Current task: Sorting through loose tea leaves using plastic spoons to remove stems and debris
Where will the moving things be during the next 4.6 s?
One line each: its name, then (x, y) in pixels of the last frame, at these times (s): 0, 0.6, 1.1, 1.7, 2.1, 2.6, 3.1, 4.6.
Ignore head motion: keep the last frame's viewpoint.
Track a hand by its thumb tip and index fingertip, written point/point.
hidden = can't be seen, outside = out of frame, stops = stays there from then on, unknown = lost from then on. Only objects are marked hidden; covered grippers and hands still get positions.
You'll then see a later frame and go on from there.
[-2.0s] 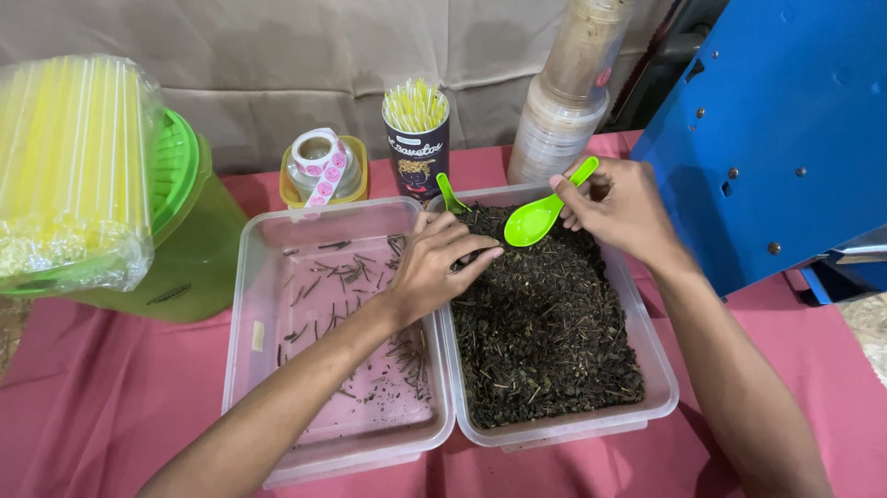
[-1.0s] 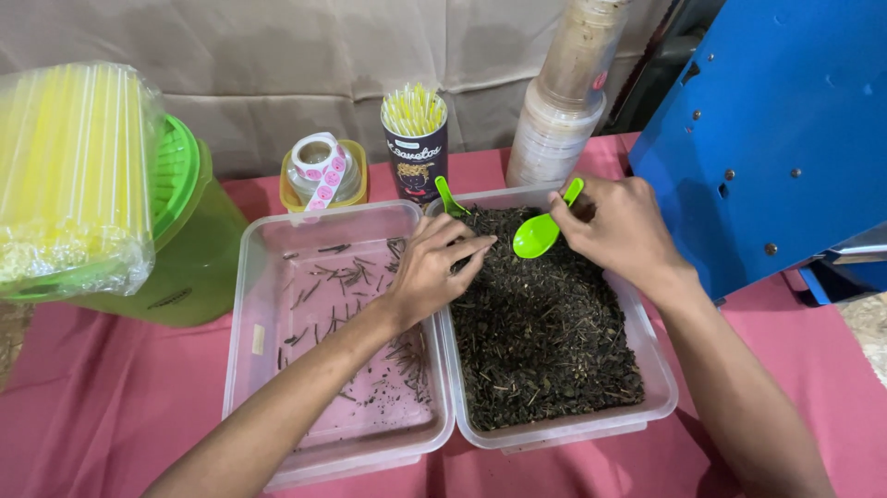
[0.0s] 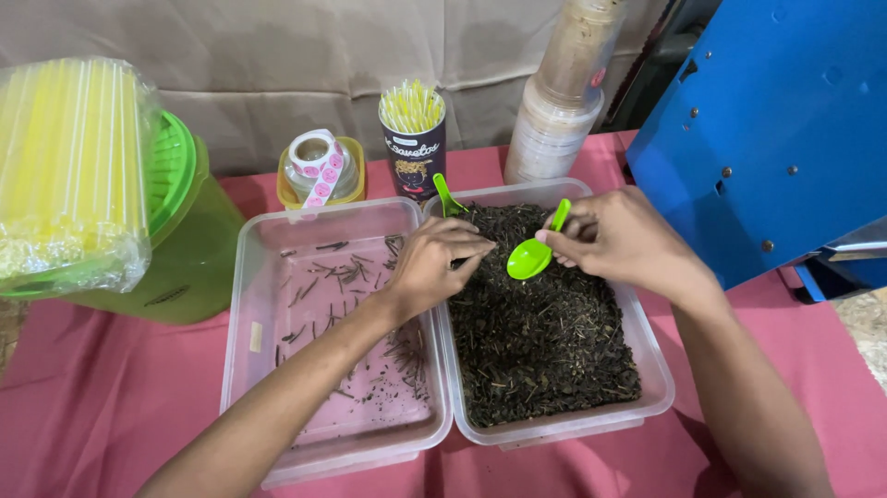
green plastic spoon: (536, 249) (537, 243) (531, 243) (532, 231) stops
right hand: (549, 240)/(552, 239) (548, 236)/(552, 229) (540, 240)/(549, 236) (547, 236)/(547, 226) (543, 233)/(538, 222) (530, 235)/(517, 233) (531, 233)/(522, 231) (544, 221)/(534, 212)

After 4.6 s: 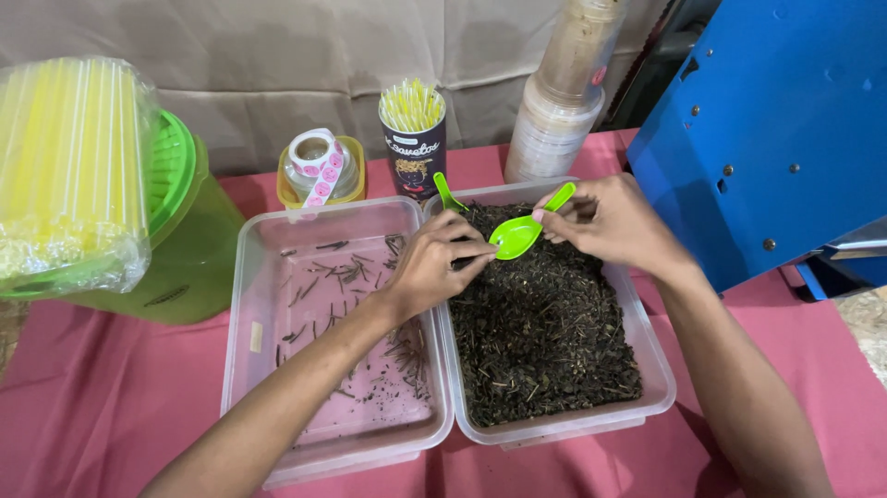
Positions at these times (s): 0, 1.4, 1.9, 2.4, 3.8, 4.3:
green plastic spoon: (528, 227) (486, 264) (528, 218) (550, 233) (524, 210) (520, 214)
left hand: (486, 256)/(492, 254) (436, 268)/(439, 260) (453, 282)/(454, 267) (470, 267)/(468, 263) (466, 262)/(474, 247) (468, 261)/(477, 244)
right hand: (544, 220)/(535, 211) (503, 260)/(495, 251) (545, 222)/(542, 214) (547, 246)/(547, 250) (532, 205)/(534, 204) (533, 208)/(533, 207)

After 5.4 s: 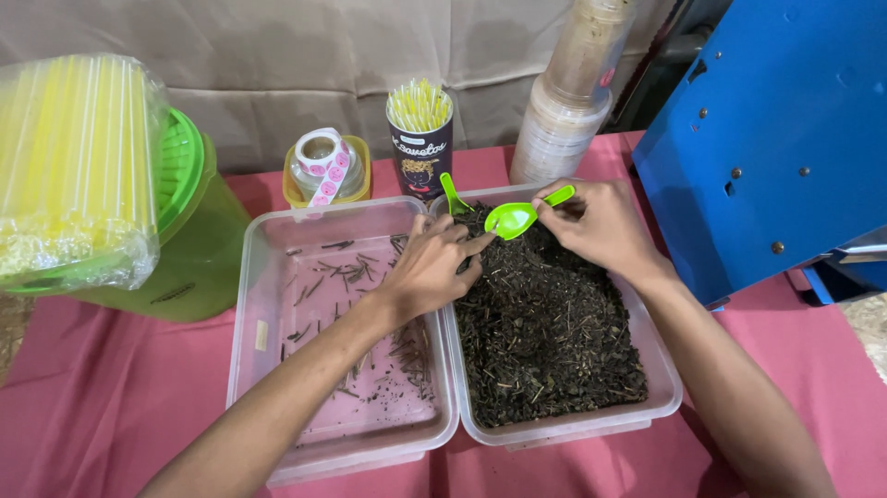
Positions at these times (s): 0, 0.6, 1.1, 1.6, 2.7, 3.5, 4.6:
green plastic spoon: (524, 214) (523, 219) (548, 190) (551, 239) (540, 255) (555, 199) (553, 225)
left hand: (473, 263)/(491, 242) (481, 254)/(494, 245) (491, 255)/(487, 252) (484, 251)/(477, 257) (481, 235)/(479, 216) (475, 231)/(479, 215) (479, 242)/(483, 226)
right hand: (538, 208)/(532, 199) (541, 209)/(534, 202) (565, 192)/(552, 181) (556, 247)/(543, 251) (557, 249)/(552, 244) (576, 204)/(573, 205) (566, 238)/(563, 231)

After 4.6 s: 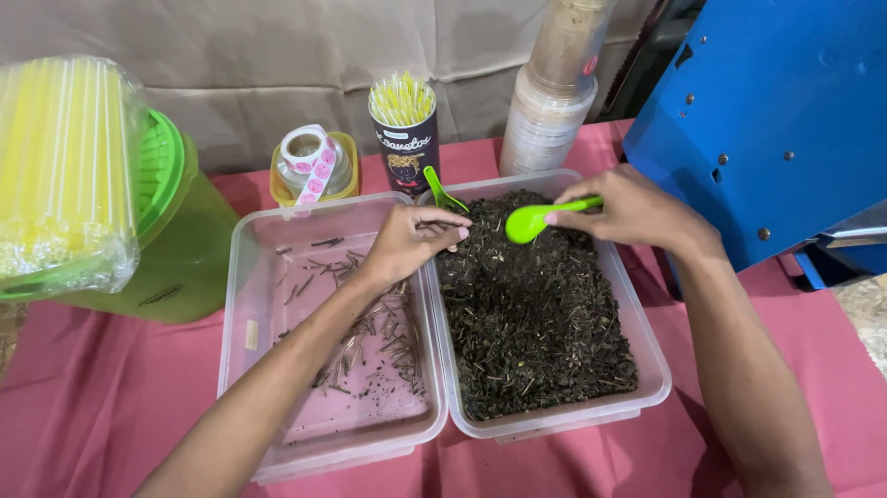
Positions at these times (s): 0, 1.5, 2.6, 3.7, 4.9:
green plastic spoon: (541, 217) (549, 290) (522, 242) (510, 179) (506, 200)
right hand: (553, 230)/(550, 223) (551, 275)/(537, 266) (533, 262)/(522, 226) (527, 181)/(523, 180) (520, 208)/(508, 200)

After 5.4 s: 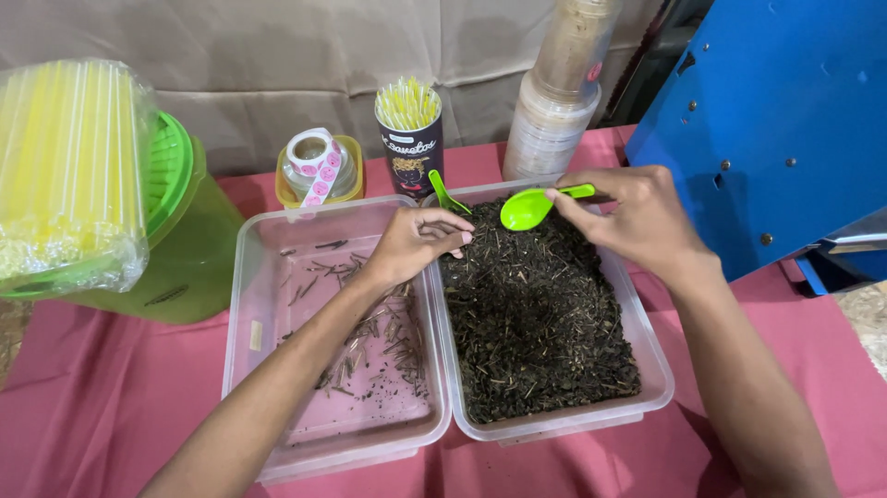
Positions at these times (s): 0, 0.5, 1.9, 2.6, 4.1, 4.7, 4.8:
green plastic spoon: (538, 205) (526, 227) (525, 243) (518, 230) (472, 233) (434, 244) (447, 244)
left hand: (470, 238)/(472, 226) (469, 239)/(472, 225) (469, 241)/(474, 227) (477, 255)/(482, 236) (442, 251)/(452, 244) (399, 272)/(407, 267) (416, 262)/(419, 261)
right hand: (557, 197)/(556, 190) (537, 217)/(545, 219) (539, 232)/(541, 229) (532, 215)/(529, 211) (488, 222)/(489, 219) (452, 231)/(446, 227) (469, 228)/(467, 225)

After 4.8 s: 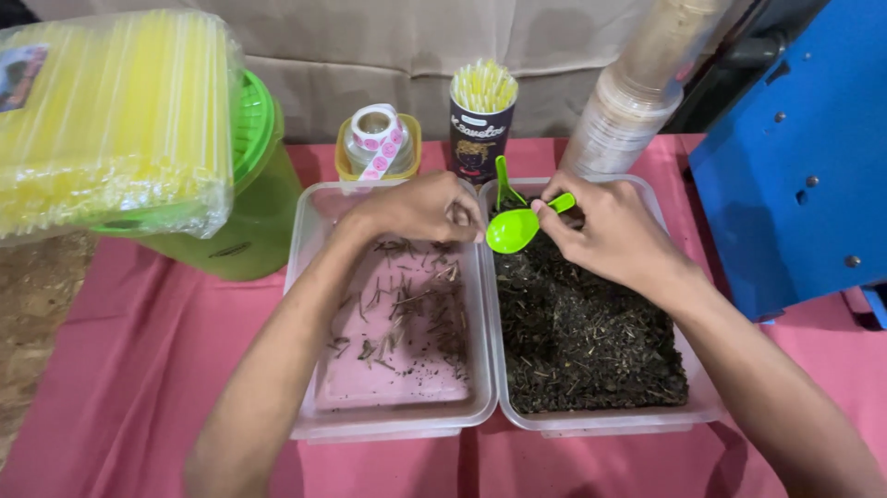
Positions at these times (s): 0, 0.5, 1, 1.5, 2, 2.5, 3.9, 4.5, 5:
green plastic spoon: (523, 225) (571, 221) (643, 189) (619, 238) (618, 177) (635, 203) (669, 190) (577, 192) (611, 225)
left hand: (482, 242)/(483, 241) (523, 244)/(527, 241) (536, 245)/(530, 237) (525, 235)/(512, 232) (529, 233)/(509, 237) stops
right hand: (547, 212)/(546, 209) (587, 211)/(578, 187) (648, 182)/(655, 175) (626, 233)/(613, 222) (622, 188)/(622, 193) (641, 208)/(635, 212) (691, 189)/(692, 191) (590, 201)/(576, 189) (629, 231)/(605, 218)

